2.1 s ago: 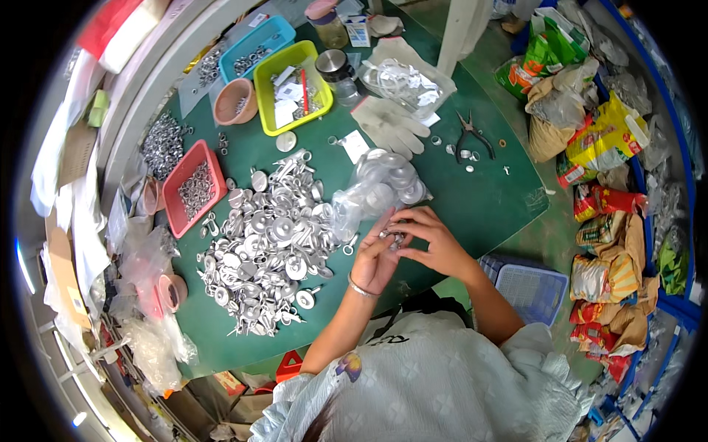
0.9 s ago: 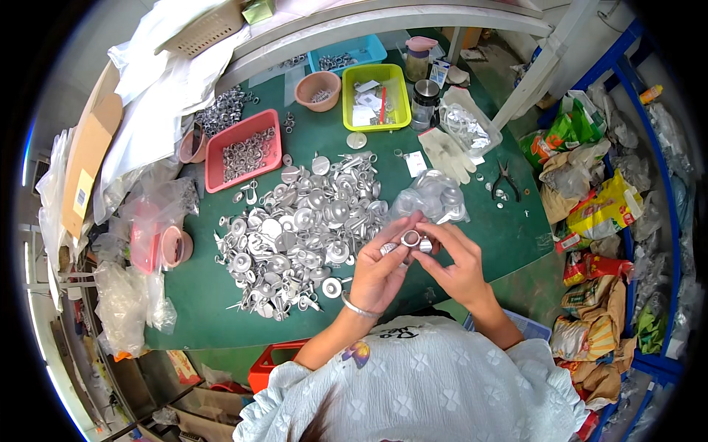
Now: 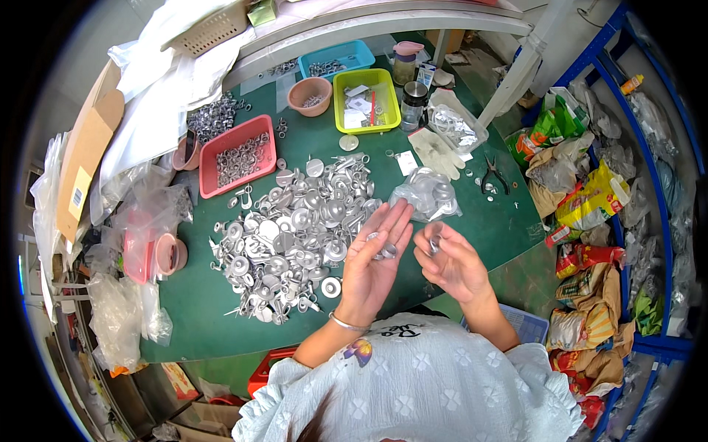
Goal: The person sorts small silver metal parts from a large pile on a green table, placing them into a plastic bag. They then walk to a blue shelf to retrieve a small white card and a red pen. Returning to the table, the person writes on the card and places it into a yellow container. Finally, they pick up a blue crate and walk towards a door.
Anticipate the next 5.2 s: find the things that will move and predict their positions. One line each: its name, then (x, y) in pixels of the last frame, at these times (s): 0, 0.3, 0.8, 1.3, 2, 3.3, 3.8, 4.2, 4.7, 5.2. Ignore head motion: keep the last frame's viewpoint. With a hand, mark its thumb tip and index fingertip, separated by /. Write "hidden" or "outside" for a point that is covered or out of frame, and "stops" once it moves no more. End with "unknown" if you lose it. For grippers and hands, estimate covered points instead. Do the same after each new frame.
handful of small silver metal rings: (384, 250) (393, 252) (389, 251) (385, 250) (399, 238) hidden hidden hidden hidden hidden
right hand: (443, 237)/(425, 229) (402, 257)/(406, 245) (450, 220)/(438, 228) (412, 240)/(406, 228) (395, 239)/(391, 240) (308, 161)/(305, 148) (304, 156)/(302, 143) (290, 146)/(289, 137) (357, 207)/(361, 204) (466, 286)/(473, 281)

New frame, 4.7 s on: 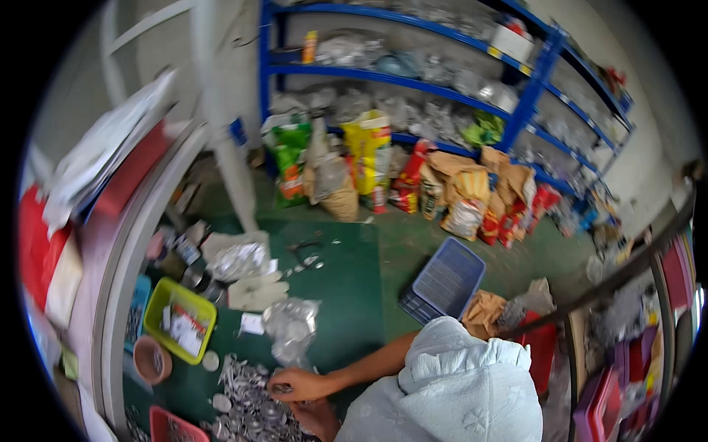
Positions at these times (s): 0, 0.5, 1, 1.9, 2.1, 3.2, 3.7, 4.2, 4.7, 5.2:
handful of small silver metal rings: hidden hidden hidden (476, 271) (470, 278) (388, 383) (369, 398) (360, 377) (355, 376) (349, 379)
left hand: (291, 394)/(292, 384) (379, 333)/(383, 324) (462, 283)/(463, 276) (470, 260)/(468, 252) (458, 269)/(458, 258) (372, 384)/(363, 362) (352, 394)/(347, 381) (363, 359)/(354, 352) (358, 358)/(353, 350) (349, 362)/(341, 356)
right hand: (276, 398)/(274, 392) (388, 341)/(386, 333) (467, 286)/(467, 279) (498, 252)/(489, 248) (488, 258)/(478, 257) (390, 348)/(383, 347) (355, 326)/(358, 337) (363, 345)/(371, 353) (356, 339)/(367, 349) (357, 363)/(360, 362)

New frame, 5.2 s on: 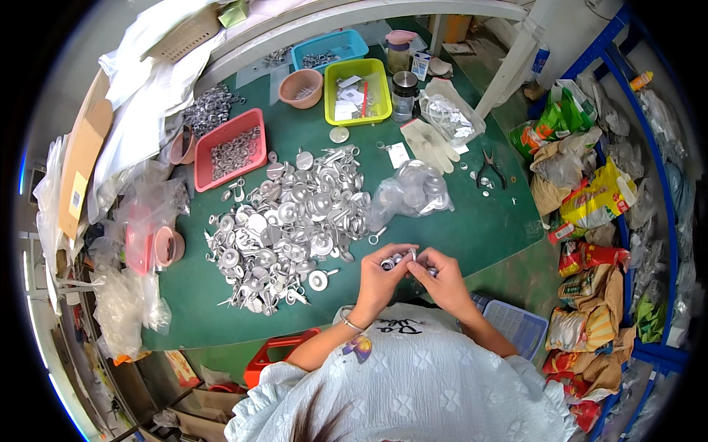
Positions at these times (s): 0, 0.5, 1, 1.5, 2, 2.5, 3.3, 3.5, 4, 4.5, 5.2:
handful of small silver metal rings: (392, 262) (355, 256) (355, 255) (360, 227) (374, 236) (379, 262) (382, 264) (381, 266) (376, 263) (379, 272) (374, 265)
thin silver metal ring: hidden hidden hidden hidden (390, 229) (410, 242) (417, 236) stops
left hand: (411, 255)/(415, 245) (369, 245)/(372, 238) (344, 236)/(363, 237) (368, 222)/(370, 211) (390, 237)/(391, 221) (383, 249)/(389, 246) (389, 255)/(396, 240) (389, 253)/(398, 238) (375, 247)/(391, 236) (383, 257)/(399, 240) (376, 246)/(391, 243)
right hand: (413, 263)/(414, 266) (395, 194)/(396, 205) (378, 118)/(375, 125) (376, 217)/(379, 229) (399, 228)/(395, 236) (410, 243)/(409, 247) (398, 254)/(397, 242) (416, 241)/(406, 242) (435, 235)/(422, 242) (404, 254)/(401, 248) (438, 227)/(430, 233)

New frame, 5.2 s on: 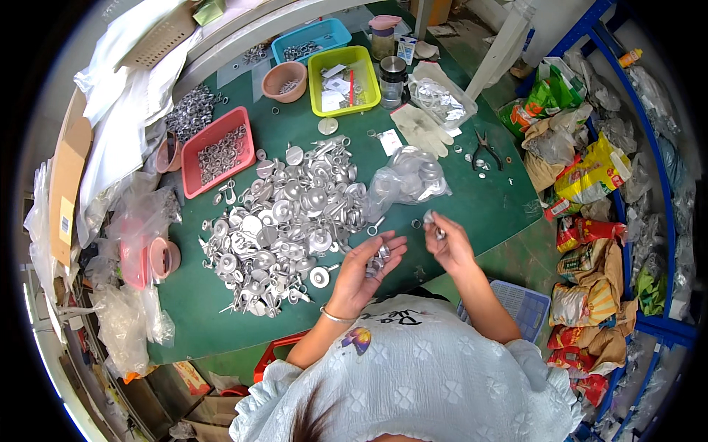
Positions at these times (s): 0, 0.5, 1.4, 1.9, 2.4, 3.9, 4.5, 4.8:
handful of small silver metal rings: (377, 260) (365, 264) (321, 247) (327, 245) (350, 252) (400, 267) (404, 282) (405, 281)
small silver metal cap: (429, 218) (469, 171) hidden hidden (473, 178) (466, 174) stops
left hand: (378, 240)/(392, 235) (360, 242)/(373, 249) (312, 236)/(321, 238) (316, 236)/(325, 236) (343, 235)/(353, 242) (402, 245)/(416, 231) (431, 285)/(433, 270) (406, 253)/(433, 249)
right hand: (439, 214)/(431, 221) (464, 168)/(468, 166) (295, 123)/(297, 114) (282, 127)/(281, 116) (468, 177)/(472, 177) (459, 245)/(442, 240) (433, 292)/(438, 264) (466, 272)/(447, 262)

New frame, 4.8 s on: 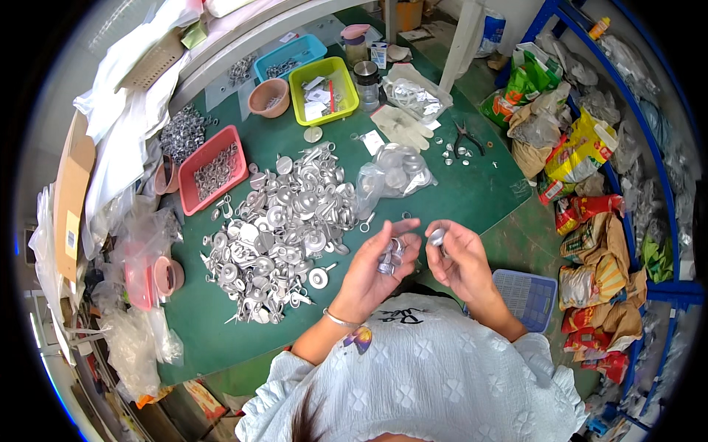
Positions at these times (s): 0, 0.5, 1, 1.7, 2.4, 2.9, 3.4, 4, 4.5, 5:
handful of small silver metal rings: (391, 255) (384, 246) (371, 242) (365, 245) (372, 243) (373, 243) (378, 248) (377, 245) (380, 237) (382, 238)
left hand: (386, 227)/(413, 222) (375, 219)/(402, 200) (366, 219)/(393, 194) (358, 217)/(389, 196) (364, 214)/(393, 195) (369, 215)/(400, 199) (376, 232)/(404, 207) (373, 229)/(398, 206) stops
right hand: (446, 236)/(428, 232) (404, 254)/(405, 235) (435, 219)/(419, 207) (421, 228)/(401, 218) (387, 258)/(384, 245) (402, 237)/(398, 221) (413, 230)/(408, 215) (409, 229)/(406, 204) (409, 228)/(406, 209) (404, 231)/(401, 211)

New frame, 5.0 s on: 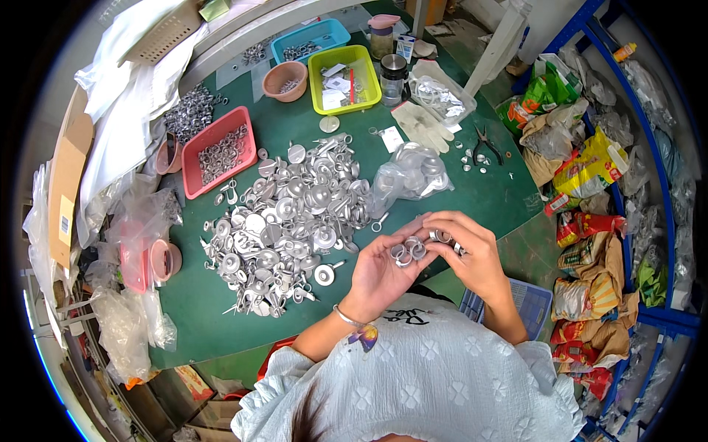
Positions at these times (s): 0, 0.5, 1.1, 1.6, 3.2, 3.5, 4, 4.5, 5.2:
handful of small silver metal rings: (407, 251) (409, 249) (409, 244) (415, 243) (394, 285) (391, 285) (390, 279) (397, 284) (429, 305)
thin silver metal ring: hidden hidden hidden hidden (420, 219) (428, 215) (470, 177) (458, 169) (458, 169)
left hand: (397, 240)/(426, 218) (401, 237)/(427, 220) (402, 233)/(426, 216) (407, 235)/(432, 216) (396, 266)/(405, 272) (396, 266)/(405, 273) (396, 259)/(405, 264) (403, 271)/(410, 269) (443, 291)/(444, 298)
right hand: (432, 246)/(433, 227) (436, 245)/(433, 217) (465, 211)/(451, 207) (454, 217)/(449, 201) (420, 227)/(425, 216) (423, 215)/(428, 212) (466, 180)/(475, 177) (466, 252)/(469, 244) (457, 315)/(458, 316)

